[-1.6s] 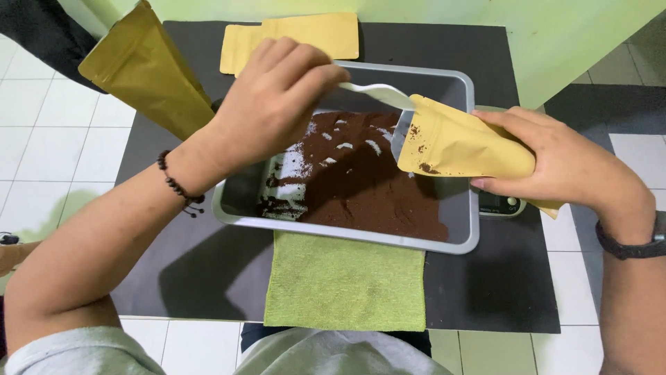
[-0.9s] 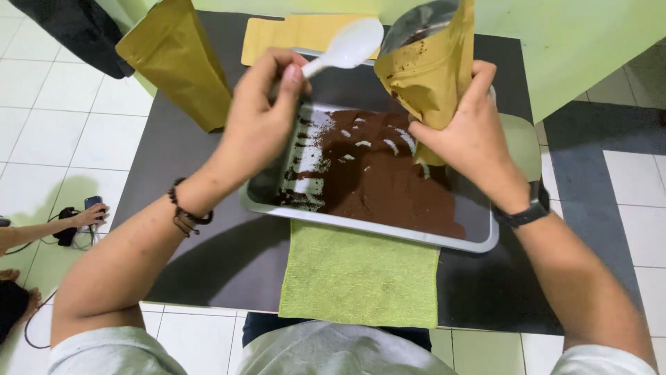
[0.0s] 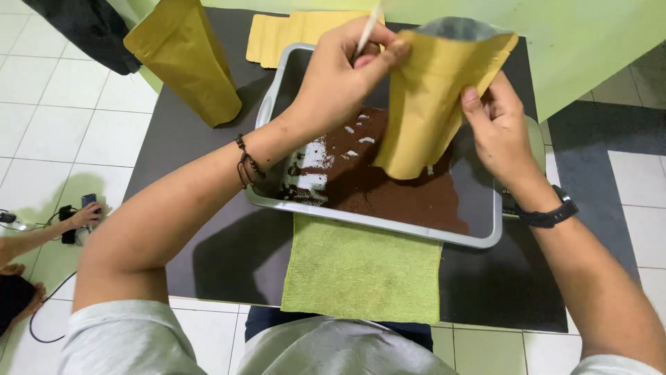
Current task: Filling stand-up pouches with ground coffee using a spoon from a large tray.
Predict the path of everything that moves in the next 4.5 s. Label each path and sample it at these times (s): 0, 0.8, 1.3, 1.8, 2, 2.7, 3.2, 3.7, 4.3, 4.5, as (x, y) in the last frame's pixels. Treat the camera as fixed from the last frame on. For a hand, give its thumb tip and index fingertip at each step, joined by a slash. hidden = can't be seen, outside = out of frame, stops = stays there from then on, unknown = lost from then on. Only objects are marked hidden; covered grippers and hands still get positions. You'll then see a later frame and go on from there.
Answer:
yellow stand-up pouch: (437, 96) (456, 93) (463, 87) (468, 90) (472, 88) (558, 87) (591, 110) (595, 146) (517, 160) (511, 159)
white plastic spoon: (367, 31) (390, 54) (366, 40) (354, 39) (391, 41) (526, 45) (352, 123) (384, 180) (384, 122) (416, 114)
left hand: (405, 48)/(392, 60) (348, 57)/(349, 68) (359, 86)/(372, 111) (353, 74)/(358, 101) (425, 99)/(400, 86) (528, 96)/(517, 92) (330, 118)/(330, 116) (379, 175)/(375, 183) (382, 114)/(376, 131) (407, 100)/(403, 116)
right hand: (468, 90)/(457, 70) (498, 90)/(486, 70) (505, 93)/(493, 73) (510, 91)/(498, 68) (515, 86)/(504, 66) (458, 126)/(518, 70) (543, 129)/(623, 97) (542, 179)/(613, 113) (514, 206)/(511, 114) (501, 205)/(496, 113)

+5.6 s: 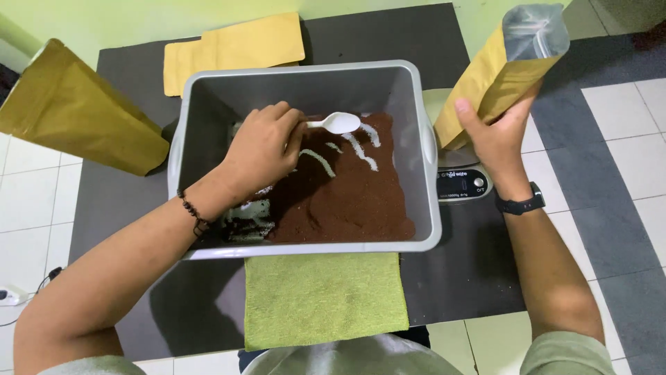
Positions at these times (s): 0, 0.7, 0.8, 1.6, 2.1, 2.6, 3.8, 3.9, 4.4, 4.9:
yellow stand-up pouch: (497, 78) (496, 81) (496, 80) (447, 106) (413, 126) (485, 80) (486, 88) (484, 87) (439, 109) (423, 116)
white plastic spoon: (325, 123) (345, 120) (356, 133) (316, 162) (321, 101) (316, 83) (341, 198) (341, 197) (289, 145) (301, 119)
left hand: (304, 126)/(301, 127) (317, 122)/(324, 123) (326, 135)/(347, 130) (306, 157)/(316, 164) (302, 90)/(300, 107) (283, 95)/(290, 84) (328, 193)/(340, 197) (328, 193)/(339, 198) (264, 145)/(284, 152) (342, 99)/(352, 99)
right hand: (457, 103)/(526, 63) (502, 119)/(564, 52) (491, 117)/(559, 52) (448, 152)/(463, 65) (430, 176)/(411, 83) (463, 119)/(493, 69) (442, 134)/(503, 78) (446, 126)/(495, 77) (456, 160)/(456, 77) (439, 169)/(428, 82)

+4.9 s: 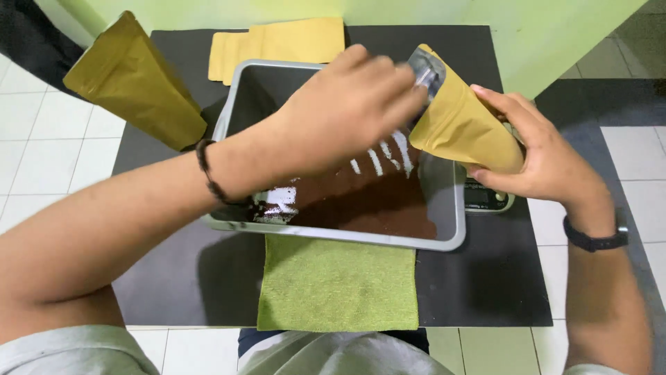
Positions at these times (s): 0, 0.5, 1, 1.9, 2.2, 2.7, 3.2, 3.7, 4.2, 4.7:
yellow stand-up pouch: (463, 120) (521, 91) (534, 106) (532, 103) (500, 97) (459, 122) (478, 112) (524, 97) (530, 95) (530, 95)
white plastic spoon: (347, 109) (360, 88) (363, 107) (368, 173) (377, 191) (317, 110) (413, 70) (354, 121) (351, 135) (364, 131)
left hand: (400, 89)/(410, 90) (332, 96)/(340, 90) (339, 109)/(346, 106) (342, 164)/(364, 170) (366, 182)/(372, 190) (298, 101)/(309, 117) (365, 80)/(386, 67) (329, 119)/(337, 116) (331, 132)/(335, 131) (342, 130)/(345, 133)
right hand: (472, 173)/(473, 88) (485, 129)/(532, 91) (493, 145)/(555, 101) (477, 139)/(526, 107) (476, 140)/(518, 90) (472, 174)/(476, 97) (475, 156)/(494, 88) (487, 125)/(538, 93) (501, 140)/(561, 91) (516, 139)/(567, 89)

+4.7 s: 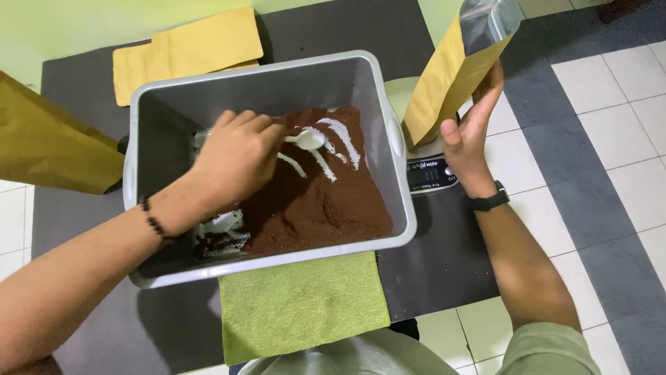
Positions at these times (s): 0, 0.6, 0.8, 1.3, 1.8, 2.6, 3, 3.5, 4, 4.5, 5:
yellow stand-up pouch: (455, 71) (441, 66) (446, 63) (404, 103) (397, 100) (458, 79) (457, 80) (454, 79) (453, 69) (400, 102) (422, 82)
white plastic spoon: (297, 139) (319, 188) (284, 175) (253, 173) (312, 86) (281, 125) (312, 120) (334, 178) (310, 168) (246, 95) (282, 76)
left hand: (272, 143)/(277, 145) (306, 182)/(309, 183) (264, 169)/(274, 173) (222, 169)/(237, 180) (267, 88)/(291, 83) (264, 129)/(265, 125) (290, 120)/(298, 122) (315, 173)/(326, 175) (280, 165)/(290, 169) (208, 80)/(225, 96) (234, 78)/(257, 80)
right hand: (448, 123)/(491, 58) (413, 110)/(460, 55) (421, 110)/(462, 53) (417, 155)/(419, 79) (409, 153)/(407, 73) (425, 135)/(487, 66) (487, 112)/(520, 59) (454, 122)/(486, 60) (417, 117)/(458, 65) (413, 153)/(411, 74) (416, 127)/(434, 67)

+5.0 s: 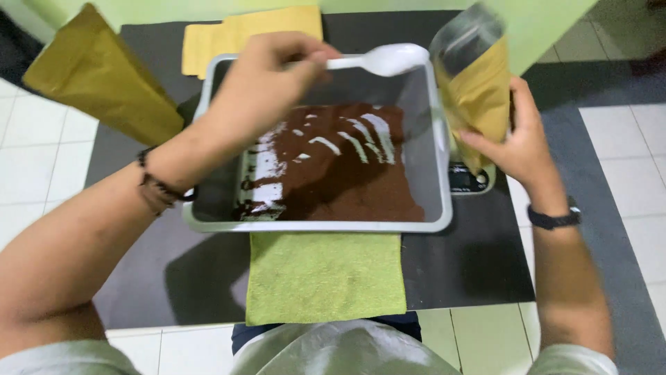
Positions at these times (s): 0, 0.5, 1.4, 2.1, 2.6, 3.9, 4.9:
yellow stand-up pouch: (476, 92) (501, 88) (500, 93) (505, 94) (572, 101) (333, 232) (344, 245)
white plastic spoon: (364, 61) (292, 131) (218, 210) (217, 213) (192, 210) stops
left hand: (325, 56)/(340, 63) (270, 128)/(274, 127) (212, 210)/(203, 207) (195, 214)/(194, 211) (191, 231)/(152, 191) (285, 275)/(290, 271) (294, 283)/(298, 282)
right hand: (463, 132)/(489, 80) (470, 122)/(524, 79) (539, 105)/(528, 80) (501, 97)/(504, 86) (557, 150)/(559, 139) (355, 271)/(355, 263) (363, 272)/(363, 270)

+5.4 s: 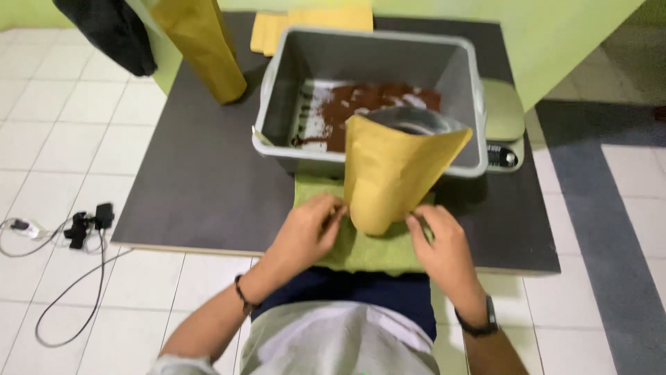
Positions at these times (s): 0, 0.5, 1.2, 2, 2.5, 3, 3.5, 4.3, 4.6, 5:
yellow stand-up pouch: (393, 172) (382, 187) (382, 192) (375, 211) (314, 208) (309, 202) (315, 199) (294, 236) (270, 266) (213, 271)
left hand: (340, 217)/(342, 217) (336, 219)/(336, 220) (337, 220)/(336, 222) (377, 177)/(379, 166) (311, 181)/(307, 169) (284, 175)/(279, 166) (278, 184)/(277, 177) (260, 223)/(245, 213) (229, 257)/(219, 269) (164, 264)/(157, 277)
right hand: (409, 218)/(406, 222) (400, 223)/(398, 222) (402, 229)/(399, 226) (401, 168)/(410, 177) (351, 164)/(340, 165) (342, 170)/(326, 161) (364, 175)/(354, 175) (330, 210)/(338, 217) (291, 228)/(311, 235) (261, 224)/(263, 221)

